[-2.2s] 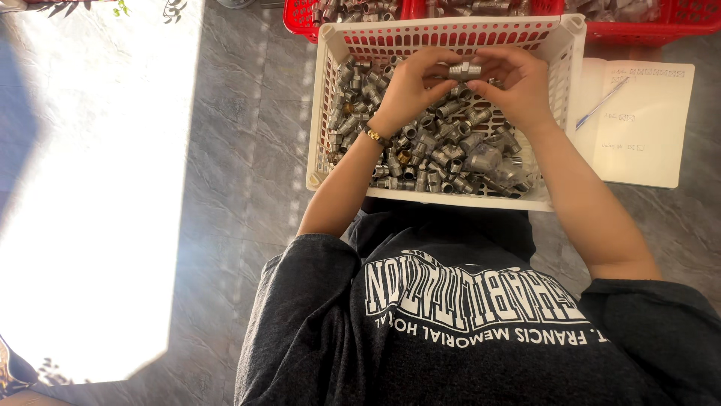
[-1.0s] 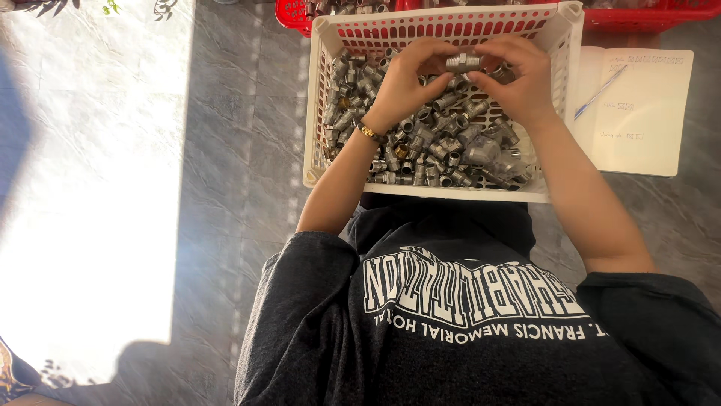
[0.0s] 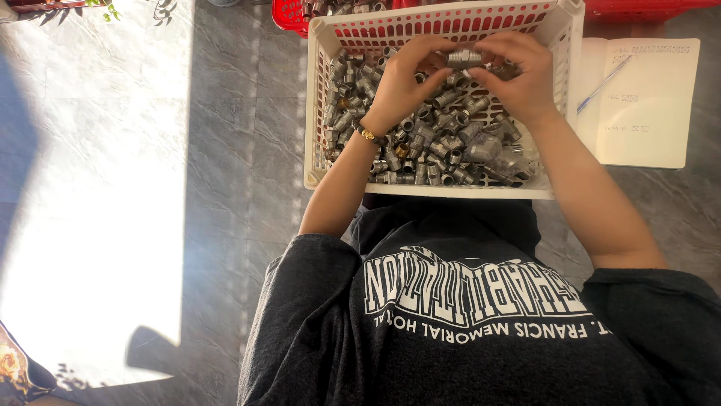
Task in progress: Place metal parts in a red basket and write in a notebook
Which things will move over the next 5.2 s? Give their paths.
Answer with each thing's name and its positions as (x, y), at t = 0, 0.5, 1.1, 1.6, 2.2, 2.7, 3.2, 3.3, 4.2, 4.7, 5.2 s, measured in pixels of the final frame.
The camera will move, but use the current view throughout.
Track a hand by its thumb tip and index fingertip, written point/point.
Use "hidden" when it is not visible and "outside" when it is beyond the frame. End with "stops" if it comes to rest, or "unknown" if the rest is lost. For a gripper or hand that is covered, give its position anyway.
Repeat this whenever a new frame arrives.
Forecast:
blue and clear ballpoint pen: (603, 83) (603, 83) (603, 83) (603, 83) (603, 83) (607, 92) (700, 62) (719, 76) (680, 84) (673, 83) (609, 106)
left hand: (448, 71)/(455, 46) (452, 66)/(449, 53) (447, 54)/(446, 31) outside (423, 91)/(432, 76) (458, 178)/(463, 168) (456, 176)/(460, 170) (455, 176)/(459, 169) (455, 174)/(459, 172) (455, 174)/(459, 173) (436, 162)/(440, 158)
right hand: (467, 68)/(474, 47) (475, 59)/(473, 49) (476, 60)/(480, 38) (465, 81)/(460, 75) (560, 45)/(556, 36) (597, 98)/(631, 75) (688, 59)/(711, 49) (711, 49)/(718, 55) (652, 64)/(662, 79) (650, 55)/(656, 58) (631, 86)/(618, 59)

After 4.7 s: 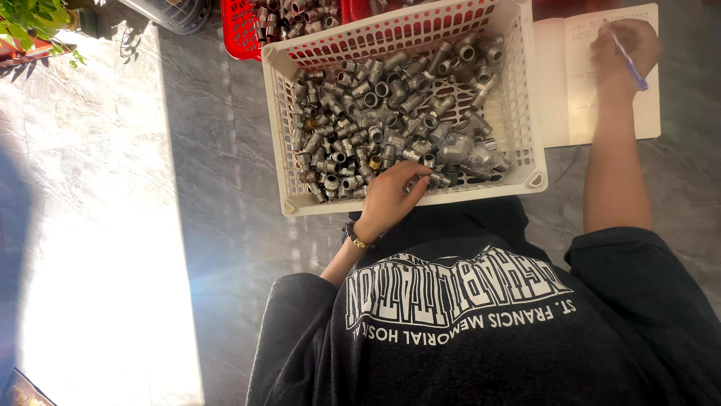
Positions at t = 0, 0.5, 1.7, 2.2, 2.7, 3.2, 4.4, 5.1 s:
silver threaded pipe fitting: hidden hidden (406, 60) (411, 70) (409, 74) (410, 78) (409, 82) (414, 74)
blue and clear ballpoint pen: (625, 55) (567, 84) stops
left hand: (424, 178)/(429, 175) (404, 168)/(408, 163) (398, 72)/(396, 51) (400, 84)/(403, 61) (405, 87)/(405, 62) (405, 90)/(407, 65) (411, 93)/(409, 72) (402, 83)/(402, 65)
right hand: (606, 23)/(613, 26) (592, 57)/(575, 32) (407, 79)/(406, 34) (413, 85)/(411, 58) (408, 88)/(407, 63) (407, 95)/(406, 69) (410, 94)/(408, 72) (419, 72)/(416, 49)

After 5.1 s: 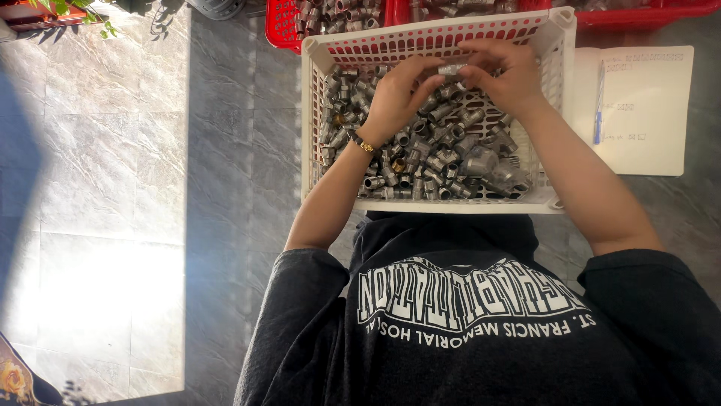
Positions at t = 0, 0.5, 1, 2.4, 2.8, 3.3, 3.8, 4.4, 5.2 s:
silver threaded pipe fitting: (453, 71) (449, 54) hidden hidden hidden hidden hidden hidden hidden
blue and clear ballpoint pen: (599, 103) (599, 103) (599, 103) (599, 103) (602, 103) (599, 102) outside (676, 87) (673, 86)
left hand: (441, 78)/(441, 62) (438, 61)/(438, 42) outside/(324, 0) (442, 183)/(445, 175) (442, 185)/(445, 177) (444, 185)/(446, 179) (440, 184)/(443, 177) stops
right hand: (460, 69)/(459, 48) (454, 69)/(466, 21) (449, 84)/(440, 61) (597, 100)/(619, 100) (604, 104)/(609, 110) (593, 95)/(601, 102) (682, 63)/(698, 62) (642, 57)/(653, 74) (643, 56)/(649, 74)

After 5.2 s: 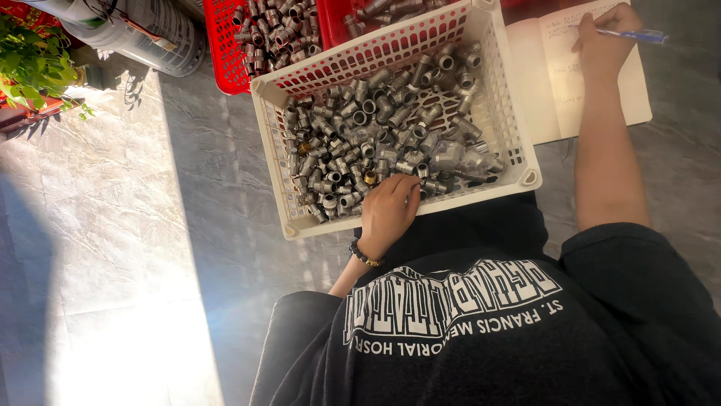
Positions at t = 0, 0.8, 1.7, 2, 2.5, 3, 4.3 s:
silver threaded pipe fitting: hidden hidden hidden hidden (373, 144) (396, 114) (391, 132)
blue and clear ballpoint pen: (622, 34) (616, 33) (553, 85) stops
left hand: (415, 187)/(417, 182) (414, 186)/(415, 183) (366, 178)/(380, 158) (361, 172)/(380, 157) (371, 150)/(373, 140) (389, 124)/(387, 102) (391, 144)/(388, 123)
right hand: (587, 11)/(598, 28) (594, 20)/(601, 26) (547, 87)/(547, 59) (515, 82)/(512, 60) (416, 128)/(408, 108) (399, 128)/(394, 97) (395, 137)/(388, 115)

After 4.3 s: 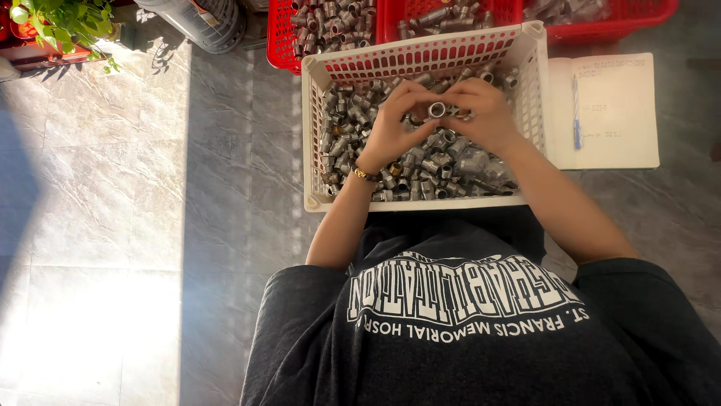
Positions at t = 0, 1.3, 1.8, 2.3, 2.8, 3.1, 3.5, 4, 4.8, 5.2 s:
silver threaded pipe fitting: (437, 109) (337, 26) hidden hidden hidden hidden hidden hidden hidden hidden
blue and clear ballpoint pen: (576, 112) (576, 112) (576, 112) (577, 109) (626, 75) (667, 78) (641, 86) (635, 85) (583, 90) (574, 97)
left hand: (438, 117)/(440, 96) (342, 33)/(333, 24) (453, 176)/(460, 167) (462, 194)/(468, 189) (460, 192)/(465, 187) (458, 191)/(463, 187) (456, 189)/(461, 185) (456, 188)/(461, 184) (458, 191)/(462, 187) (435, 177)/(440, 168)
right hand: (436, 119)/(436, 96) (449, 107)/(445, 101) (575, 66)/(570, 59) (570, 105)/(579, 103) (631, 75)/(637, 47) (641, 65)/(645, 61) (623, 61)/(627, 74) (617, 62)/(621, 79) (596, 81)/(582, 66) (599, 77)/(600, 56)

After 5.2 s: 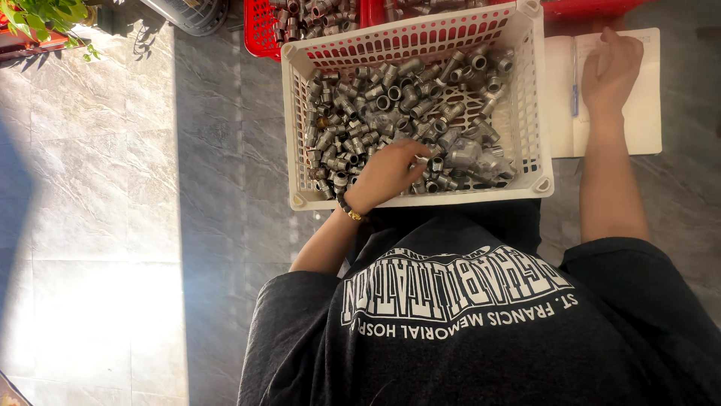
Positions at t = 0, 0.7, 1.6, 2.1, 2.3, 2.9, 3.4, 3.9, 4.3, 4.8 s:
left hand: (423, 168)/(428, 158) (399, 161)/(407, 153) (417, 117)/(416, 97) (417, 117)/(418, 95) (422, 121)/(424, 98) (415, 117)/(414, 94) (419, 122)/(420, 100) (416, 119)/(419, 100) (415, 117)/(415, 95) (415, 117)/(420, 105)
right hand: (601, 52)/(603, 29) (608, 49)/(604, 39) (435, 120)/(436, 85) (430, 117)/(433, 94) (423, 121)/(426, 98) (425, 117)/(431, 93) (421, 123)/(420, 103) (428, 117)/(430, 97) (435, 115)/(437, 94) (441, 110)/(440, 102)

